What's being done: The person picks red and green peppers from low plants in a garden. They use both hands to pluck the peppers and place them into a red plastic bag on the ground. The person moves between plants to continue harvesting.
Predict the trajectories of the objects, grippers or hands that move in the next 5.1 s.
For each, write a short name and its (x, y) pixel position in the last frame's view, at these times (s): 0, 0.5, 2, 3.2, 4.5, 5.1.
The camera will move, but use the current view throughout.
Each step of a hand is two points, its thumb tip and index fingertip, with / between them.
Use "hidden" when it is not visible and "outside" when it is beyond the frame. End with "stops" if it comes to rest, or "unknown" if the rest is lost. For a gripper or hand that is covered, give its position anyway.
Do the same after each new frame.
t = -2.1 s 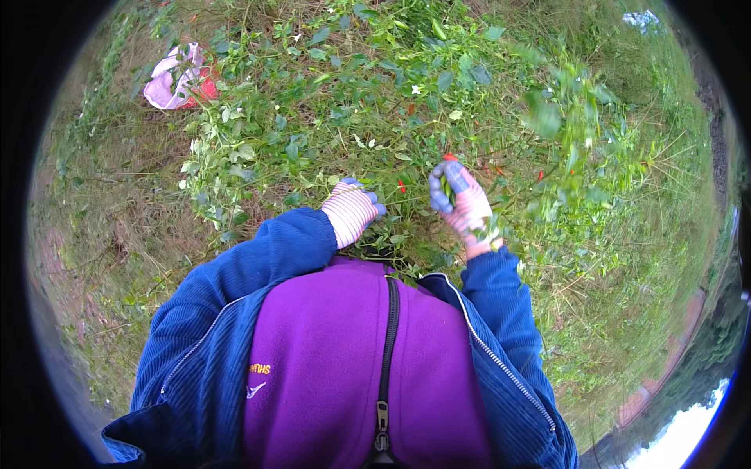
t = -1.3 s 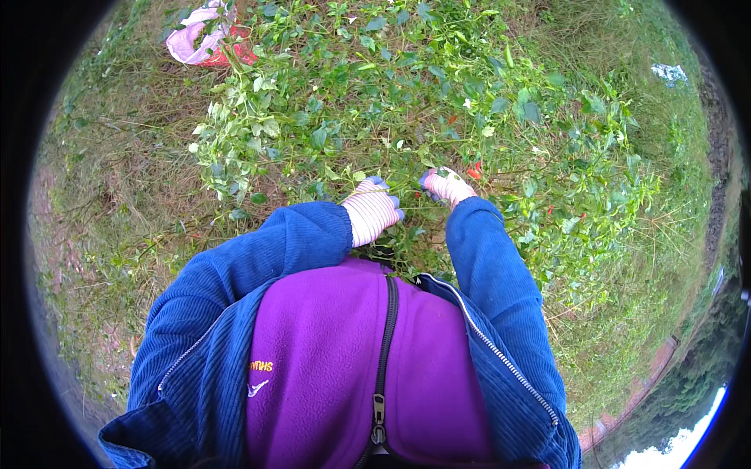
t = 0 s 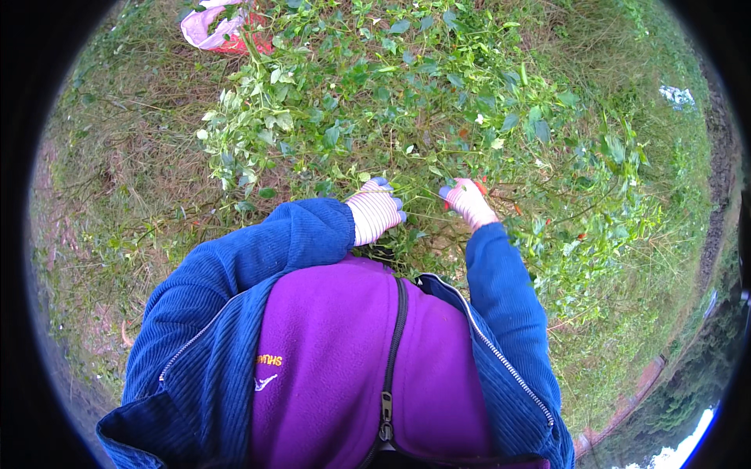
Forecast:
left hand: (382, 224)/(394, 219) (385, 223)/(395, 218) (388, 240)/(404, 236) (380, 236)/(385, 227) (385, 235)/(387, 232) (386, 234)/(390, 225)
right hand: (442, 184)/(446, 188) (491, 189)/(482, 191) (398, 197)/(401, 205) (472, 185)/(470, 184) (451, 192)/(454, 185) (500, 201)/(481, 199)

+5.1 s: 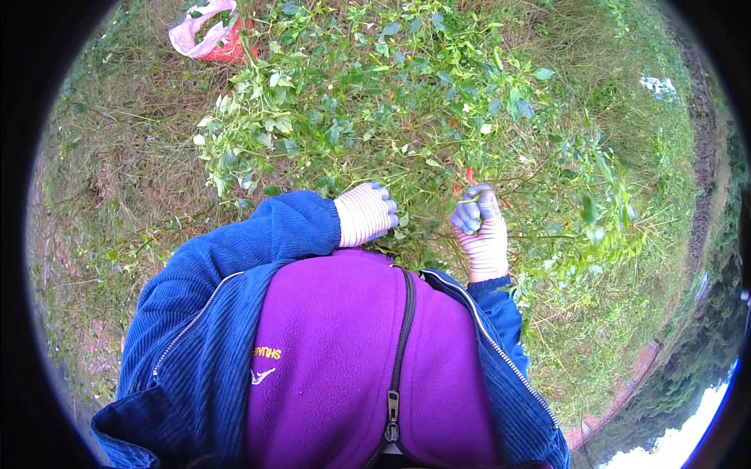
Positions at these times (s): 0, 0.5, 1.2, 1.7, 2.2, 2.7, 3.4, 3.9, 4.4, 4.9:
left hand: (384, 233)/(387, 224) (376, 233)/(378, 221) (385, 234)/(383, 217) (406, 218)/(412, 202) (420, 211)/(416, 207) (417, 206)/(420, 201) (413, 211)/(418, 203) (417, 212)/(396, 212) (410, 239)/(392, 231) (409, 239)/(393, 232)
right hand: (493, 194)/(475, 193) (477, 207)/(472, 210) (441, 222)/(437, 220) (423, 222)/(421, 218) (438, 217)/(434, 213) (469, 198)/(465, 194) (448, 201)/(449, 191) (467, 226)/(466, 228) (462, 314)/(462, 303) (424, 225)/(435, 217)

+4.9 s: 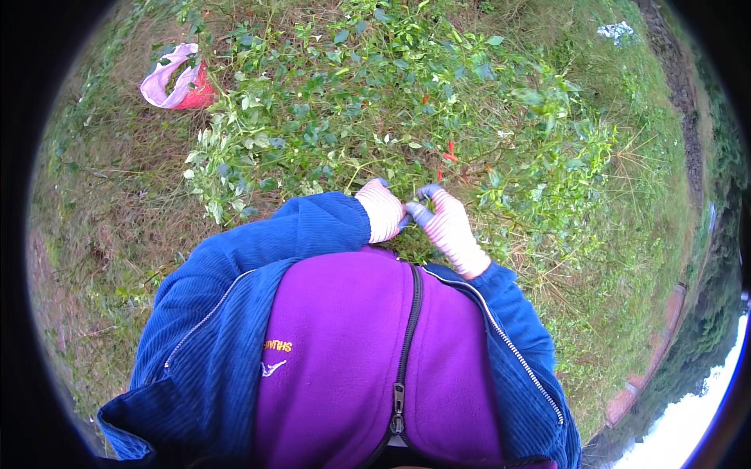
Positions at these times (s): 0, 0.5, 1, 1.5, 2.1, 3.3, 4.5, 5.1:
handful of green and red peppers: hidden (426, 232) hidden hidden (412, 135) hidden (351, 108) (349, 123)
green pepper with leafy stem: hidden hidden (403, 195) (373, 185) (376, 125) (299, 119) hidden hidden
left hand: (401, 225)/(386, 221) (399, 224)/(386, 218) (395, 220)/(384, 206) (315, 177)/(348, 181) (376, 143)/(381, 138) (285, 97)/(316, 113) (331, 97)/(332, 99) (305, 104)/(302, 103)
right hand: (409, 202)/(419, 194) (417, 205)/(415, 206) (400, 203)/(402, 201) (388, 172)/(367, 165) (385, 110)/(359, 105) (308, 105)/(302, 107) (339, 81)/(327, 90) (329, 96)/(319, 117)

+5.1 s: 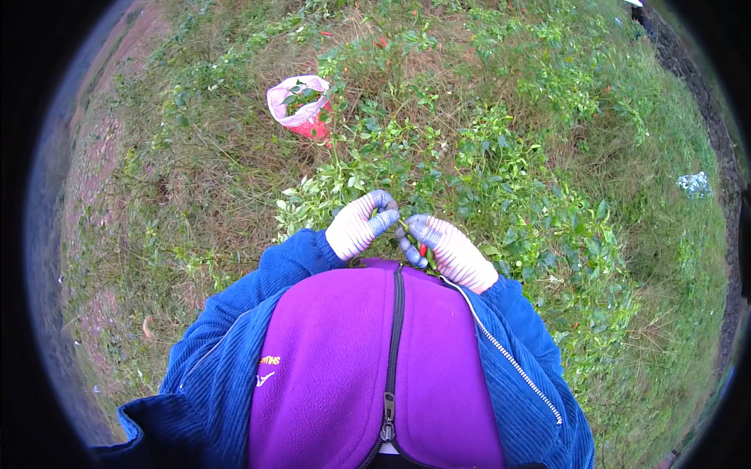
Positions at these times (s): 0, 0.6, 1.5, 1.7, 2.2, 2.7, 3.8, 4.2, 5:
handful of green and red peppers: (422, 249) (436, 215) (390, 228) (383, 230) (273, 110) hidden hidden hidden hidden
leafy pepper plant: (440, 182) (440, 182) (440, 182) (440, 182) (440, 182) (440, 182) (440, 182) (510, 240) (514, 233)
left hand: (398, 216)/(396, 213) (384, 192)/(404, 211) (386, 198)/(406, 202) (378, 202)/(398, 204) (249, 100)/(268, 97) (271, 144)/(277, 148) (479, 290)/(506, 287) (454, 267)/(470, 261) (479, 260)/(494, 262)
right hand: (417, 221)/(403, 232) (454, 186)/(430, 185) (416, 229)/(413, 209) (403, 230)/(400, 204) (458, 206)/(455, 199) (456, 256)/(452, 247) (551, 295)/(553, 281) (547, 316)/(552, 305) (516, 304)/(514, 303)

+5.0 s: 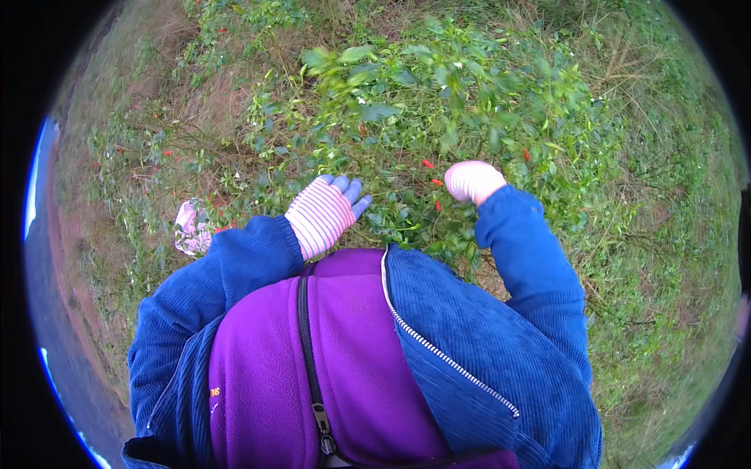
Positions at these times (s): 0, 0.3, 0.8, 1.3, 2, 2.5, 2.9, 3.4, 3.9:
small red pepper: (438, 206) (442, 184) (449, 146) hidden hidden hidden hidden hidden hidden
leafy pepper plant: (364, 147) (355, 133) (331, 144) (335, 126) (335, 126) (335, 126) (354, 145) (303, 238) (306, 246)
left hand: (344, 213)/(365, 195) (335, 216)/(356, 196) (345, 241)/(362, 208) (361, 204)/(357, 193) (341, 199)/(346, 198) (353, 220)/(360, 225) (284, 166)/(295, 165) (304, 152)/(302, 150) (317, 174)/(316, 176)
right hand: (458, 188)/(457, 188) (444, 190)/(453, 184) (449, 166)/(439, 164) (378, 191)/(380, 181) (398, 173)/(391, 156) (414, 143)/(408, 142) (377, 182)/(365, 157) (339, 215)/(320, 189) (348, 233)/(331, 213)

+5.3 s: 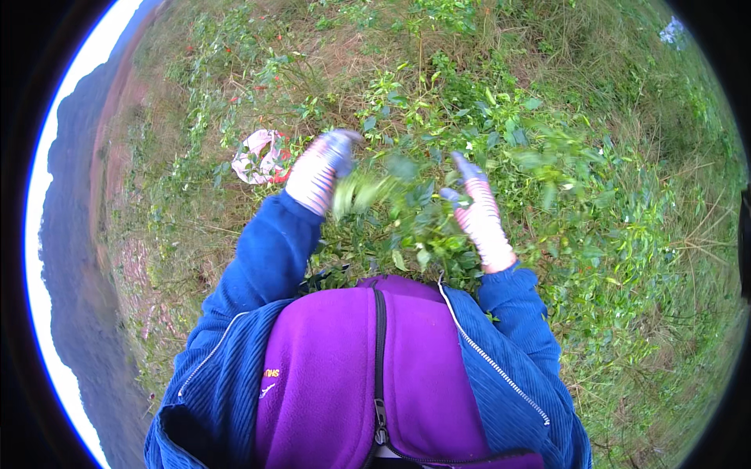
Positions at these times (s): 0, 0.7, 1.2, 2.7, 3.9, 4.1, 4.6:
leafy pepper plant: (405, 205) (446, 202) (359, 240) (366, 264) (367, 266) stops
left hand: (343, 142)/(355, 141) (267, 152)/(289, 139) (352, 146)/(350, 143) (390, 244)/(393, 249) (394, 224)/(396, 224) (388, 213)/(393, 218) (441, 221)/(434, 224)
right hand: (447, 191)/(454, 161) (500, 178)/(505, 158) (398, 248)/(390, 228) (408, 230)/(407, 232) (393, 242)/(392, 229) (398, 240)/(393, 240) (385, 244)/(385, 255)

